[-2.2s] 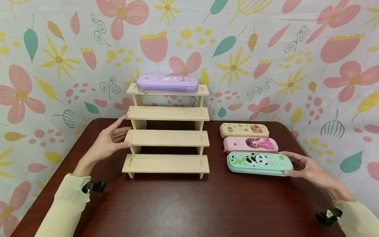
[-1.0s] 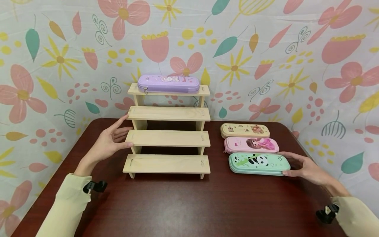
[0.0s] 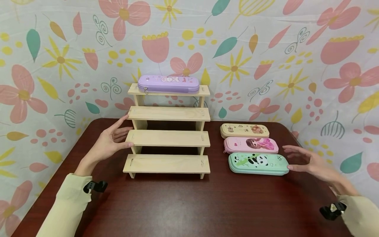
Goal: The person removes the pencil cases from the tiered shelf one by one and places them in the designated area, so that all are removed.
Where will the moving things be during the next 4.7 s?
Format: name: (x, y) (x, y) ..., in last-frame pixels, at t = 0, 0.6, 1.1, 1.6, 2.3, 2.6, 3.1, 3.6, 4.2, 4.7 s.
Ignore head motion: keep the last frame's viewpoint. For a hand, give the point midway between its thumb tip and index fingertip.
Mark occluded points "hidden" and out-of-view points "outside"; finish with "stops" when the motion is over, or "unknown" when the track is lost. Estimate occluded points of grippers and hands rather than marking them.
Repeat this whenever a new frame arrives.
right hand: (290, 157) (259, 134) (229, 109) (212, 90) (197, 83) (196, 84) (197, 84) (197, 84) (198, 84) (201, 85)

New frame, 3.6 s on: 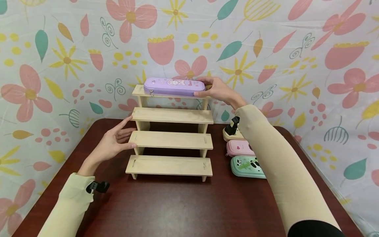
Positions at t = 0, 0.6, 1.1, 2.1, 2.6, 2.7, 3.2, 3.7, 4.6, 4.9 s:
purple pencil case: (174, 86) (175, 86) (178, 87) (195, 99) (206, 113) (209, 117) (225, 133) (243, 149) (272, 179) (275, 187)
right hand: (201, 87) (202, 86) (205, 87) (224, 102) (236, 116) (238, 119) (256, 136) (273, 152) (304, 181) (306, 188)

